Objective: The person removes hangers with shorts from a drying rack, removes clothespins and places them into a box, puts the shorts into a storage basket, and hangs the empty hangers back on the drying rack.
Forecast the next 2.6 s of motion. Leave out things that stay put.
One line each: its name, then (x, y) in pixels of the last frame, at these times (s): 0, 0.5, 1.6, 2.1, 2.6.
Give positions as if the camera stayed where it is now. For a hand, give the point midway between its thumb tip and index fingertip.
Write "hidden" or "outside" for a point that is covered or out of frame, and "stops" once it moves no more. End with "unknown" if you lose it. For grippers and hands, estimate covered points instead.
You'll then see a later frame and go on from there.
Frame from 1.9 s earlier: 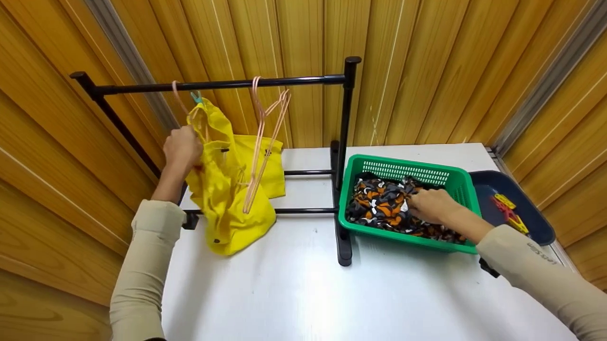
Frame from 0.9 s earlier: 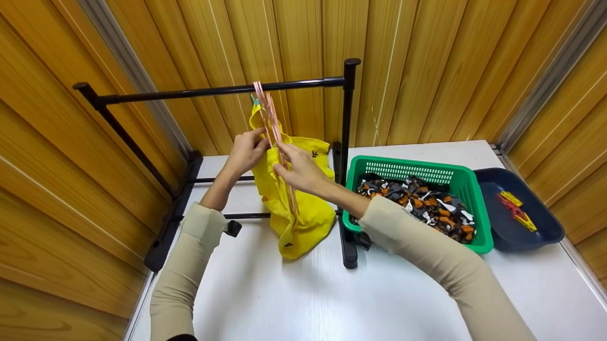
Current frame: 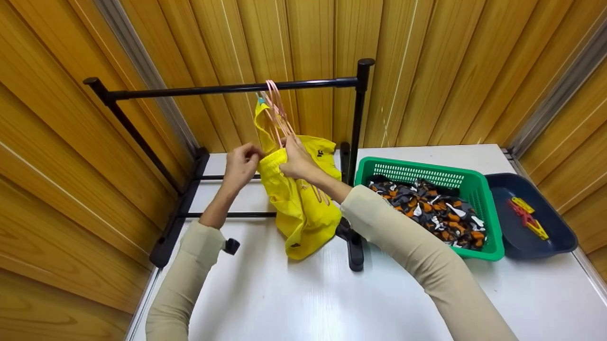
yellow shorts: (302, 194) (297, 186) (272, 176) (265, 186) hidden
pink hanger: (276, 128) (275, 126) (269, 130) (261, 151) hidden
teal clothespin: (261, 99) (256, 99) (231, 105) (213, 128) hidden
left hand: (267, 156) (310, 248) (259, 189) (242, 183) unknown
right hand: (287, 157) (287, 157) (286, 159) (285, 177) unknown

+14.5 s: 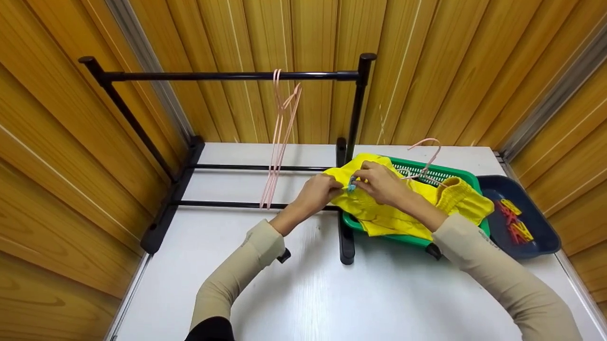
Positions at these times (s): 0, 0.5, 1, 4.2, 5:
pink hanger: (419, 176) (419, 176) (419, 176) (419, 176) (413, 162)
left hand: (349, 194) (348, 195) (348, 196) (361, 195) (360, 177)

